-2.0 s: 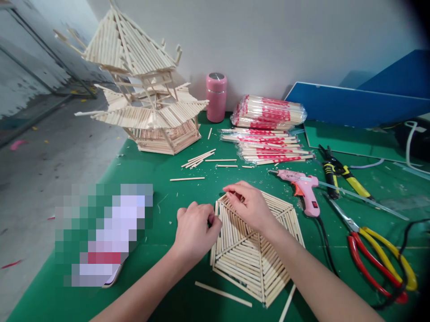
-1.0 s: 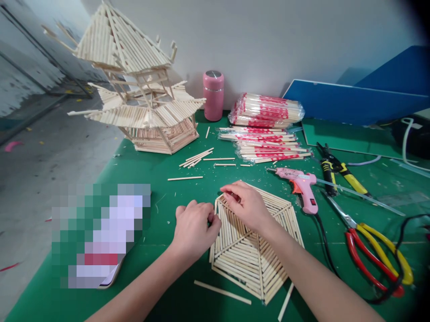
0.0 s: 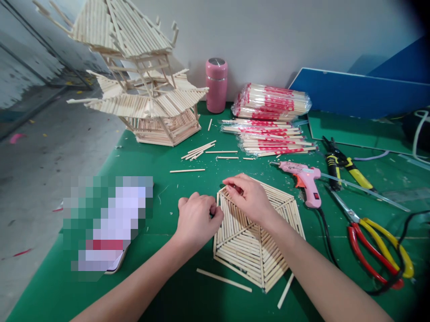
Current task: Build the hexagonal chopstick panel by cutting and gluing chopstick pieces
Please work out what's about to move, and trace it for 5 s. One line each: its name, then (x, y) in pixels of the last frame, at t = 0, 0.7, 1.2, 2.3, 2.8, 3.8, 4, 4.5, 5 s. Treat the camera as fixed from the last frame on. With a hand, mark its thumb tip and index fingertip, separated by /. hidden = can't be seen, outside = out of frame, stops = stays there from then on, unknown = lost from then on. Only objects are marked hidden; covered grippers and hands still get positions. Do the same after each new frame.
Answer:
left hand: (215, 209)/(211, 220) (216, 207)/(212, 218) (215, 209)/(212, 219) (216, 211)/(212, 220) (215, 211)/(211, 221) (211, 211)/(216, 205) (213, 213)/(219, 203) (215, 215)/(222, 204) (215, 216)/(222, 204)
right hand: (230, 187)/(222, 185) (229, 187)/(221, 184) (225, 192)/(218, 190) (227, 191)/(219, 186) (227, 191)/(220, 184) (229, 188)/(219, 184) (228, 189)/(218, 186) (223, 196)/(210, 193) (223, 195)/(211, 194)

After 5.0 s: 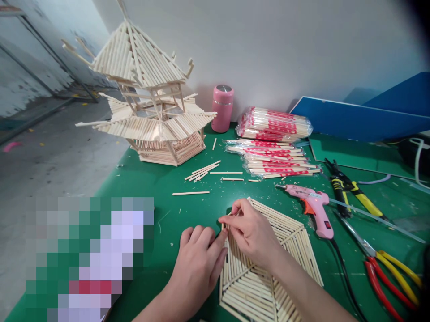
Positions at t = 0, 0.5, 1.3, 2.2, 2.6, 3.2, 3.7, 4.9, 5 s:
left hand: (222, 249)/(230, 233) (222, 248)/(229, 232) (223, 247)/(227, 230) (217, 252)/(228, 232) (221, 273)/(229, 246) (224, 272)/(231, 246) (220, 269)/(231, 244) (220, 266)/(232, 241) (220, 266)/(232, 241)
right hand: (231, 224)/(218, 222) (238, 220)/(223, 213) (238, 219)/(223, 213) (239, 216)/(226, 211) (240, 217)/(227, 213) (239, 218)/(226, 214) (239, 217)/(225, 213) (237, 221)/(223, 216) (235, 221)/(222, 218)

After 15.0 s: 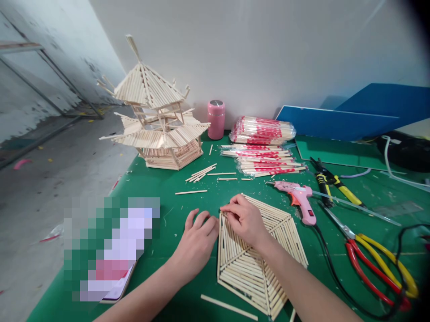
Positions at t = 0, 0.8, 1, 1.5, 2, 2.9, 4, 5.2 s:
pink hot glue gun: (297, 195) (297, 195) (297, 195) (297, 195) (297, 195) (297, 195) (317, 192) (319, 227)
cut chopstick piece: (229, 307) (229, 307) (229, 307) (229, 307) (229, 307) (229, 307) hidden (253, 304)
left hand: (213, 232)/(221, 227) (213, 232)/(222, 227) (214, 232)/(221, 227) (214, 232)/(219, 228) (214, 233)/(220, 228) (213, 290)/(218, 285) (247, 303)/(247, 288) (233, 308)/(235, 311)
right hand: (229, 212)/(220, 210) (230, 213)/(220, 210) (226, 214)/(221, 211) (220, 219)/(222, 212) (220, 219)/(222, 212) (269, 261)/(262, 250) (313, 210)/(313, 206) (315, 250)/(315, 235)

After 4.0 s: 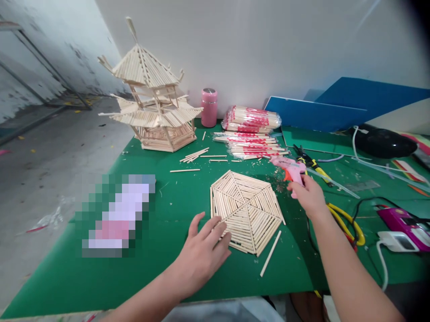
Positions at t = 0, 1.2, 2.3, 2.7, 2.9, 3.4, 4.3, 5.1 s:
pink hot glue gun: (293, 169) (291, 193) (272, 249) (260, 250) (259, 249) (259, 249) (266, 252) (276, 257)
cut chopstick piece: hidden (235, 254) (228, 258) stops
left hand: (229, 248)/(230, 239) (218, 255)/(220, 258) (208, 252)/(214, 255) stops
right hand: (289, 183)/(290, 180) (286, 209)/(287, 199) (273, 272)/(265, 253) (263, 274)/(254, 247) (262, 273)/(254, 249) (261, 271)/(253, 245) (267, 275)/(260, 253) (279, 283)/(273, 266)

